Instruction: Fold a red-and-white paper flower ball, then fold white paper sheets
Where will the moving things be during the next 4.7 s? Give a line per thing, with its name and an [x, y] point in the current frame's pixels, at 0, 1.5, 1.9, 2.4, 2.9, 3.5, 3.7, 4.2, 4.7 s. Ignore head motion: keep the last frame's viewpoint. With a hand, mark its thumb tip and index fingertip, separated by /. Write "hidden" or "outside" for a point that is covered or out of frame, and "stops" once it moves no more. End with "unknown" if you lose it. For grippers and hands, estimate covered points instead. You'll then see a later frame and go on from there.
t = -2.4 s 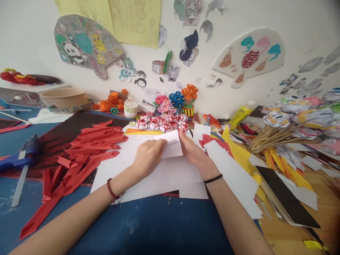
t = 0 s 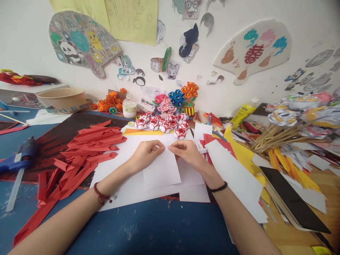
small creased white paper sheet: [161, 166] [165, 166] [168, 178] [156, 149] [162, 152] [168, 155] [170, 155] [171, 159] [169, 176]
left hand: [164, 148]/[164, 153] [162, 147]/[160, 153] [166, 153]/[165, 158] [150, 133]/[148, 140] [156, 137]/[152, 144] [159, 140]/[156, 146] [161, 141]/[159, 147] [157, 133]/[161, 132] [163, 153]/[162, 153]
right hand: [169, 148]/[169, 151] [173, 151]/[173, 152] [171, 157]/[170, 159] [178, 146]/[177, 149] [178, 147]/[175, 149] [175, 145]/[171, 135] [178, 141]/[174, 133] [174, 146]/[177, 151] [168, 157]/[167, 160]

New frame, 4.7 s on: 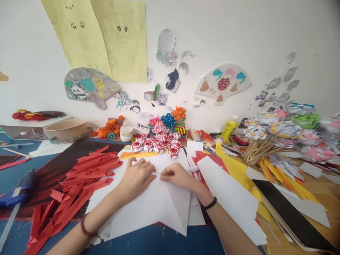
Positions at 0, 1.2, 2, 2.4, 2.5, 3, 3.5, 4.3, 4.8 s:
small creased white paper sheet: [162, 198] [163, 197] [159, 200] [160, 199] [161, 198] [162, 191] [167, 189] stops
left hand: [155, 174]/[154, 174] [158, 177]/[159, 181] [154, 175]/[155, 178] [155, 173]/[156, 177] [156, 173]/[156, 176] [152, 168]/[152, 172] [152, 170]/[151, 175] [153, 169]/[152, 173] [154, 171]/[152, 176]
right hand: [160, 178]/[160, 181] [161, 178]/[159, 181] [158, 176]/[158, 180] [159, 175]/[158, 178] [160, 174]/[159, 177] [169, 170]/[169, 171] [171, 172]/[170, 174] [169, 176]/[169, 175] [171, 177]/[172, 176]

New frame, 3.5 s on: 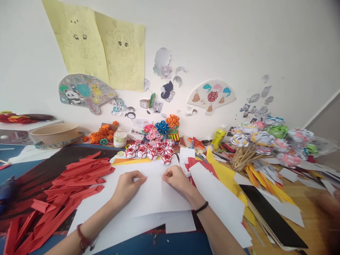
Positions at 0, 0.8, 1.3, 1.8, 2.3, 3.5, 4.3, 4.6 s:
small creased white paper sheet: [160, 196] [161, 197] [162, 197] [162, 196] [163, 197] [162, 186] stops
left hand: [146, 176]/[145, 182] [147, 175]/[145, 179] [147, 177]/[145, 182] [148, 176]/[145, 183] [147, 177]/[144, 183] [145, 175]/[144, 171] stops
right hand: [164, 178]/[163, 180] [163, 182]/[162, 181] [164, 183]/[165, 183] [164, 182]/[166, 182] [164, 182]/[166, 182] [165, 172]/[163, 172] [167, 171]/[160, 168] [165, 171]/[165, 176]

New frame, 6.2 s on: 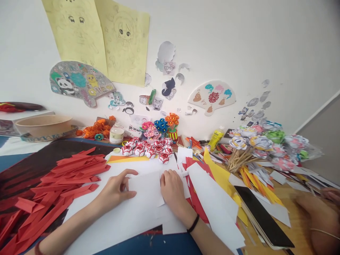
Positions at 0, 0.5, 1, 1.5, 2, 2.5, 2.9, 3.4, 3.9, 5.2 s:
small creased white paper sheet: [157, 189] [157, 190] [157, 190] [156, 191] [155, 191] [155, 192] [155, 192] [154, 193] [152, 201] [160, 188]
left hand: [135, 190]/[137, 175] [134, 192]/[138, 176] [134, 193]/[137, 177] [134, 195]/[137, 179] [135, 197]/[139, 190] [136, 198]/[137, 195] [134, 193]/[133, 192] [137, 187]/[124, 194] [140, 187]/[125, 193] [136, 196]/[142, 189]
right hand: [166, 175]/[164, 181] [166, 176]/[164, 182] [166, 176]/[164, 182] [166, 176]/[164, 181] [165, 176]/[164, 181] [165, 176]/[164, 182] [165, 175]/[166, 182] [165, 179]/[167, 175] [161, 176]/[162, 177] [166, 174]/[165, 168]

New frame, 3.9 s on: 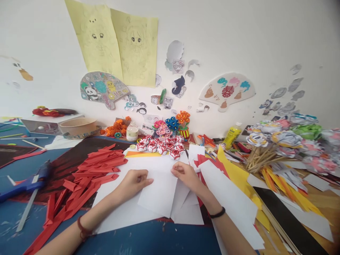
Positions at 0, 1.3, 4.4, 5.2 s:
small creased white paper sheet: [164, 192] [171, 181] [178, 184] [159, 158]
left hand: [153, 179]/[140, 183] [149, 185]/[155, 181] [176, 174]/[167, 187] [149, 154]/[150, 161]
right hand: [172, 170]/[174, 172] [176, 168]/[176, 163] unknown

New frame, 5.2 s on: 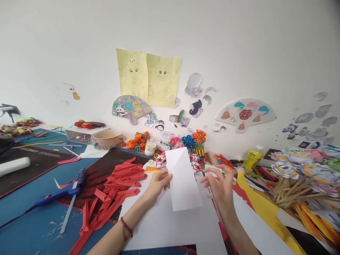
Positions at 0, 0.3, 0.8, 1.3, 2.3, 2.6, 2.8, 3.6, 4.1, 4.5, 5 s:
small creased white paper sheet: [183, 178] [183, 184] [183, 185] [183, 187] [183, 188] [183, 189] [183, 190] [180, 190] stops
right hand: [208, 175]/[212, 168] [190, 182]/[186, 181] unknown

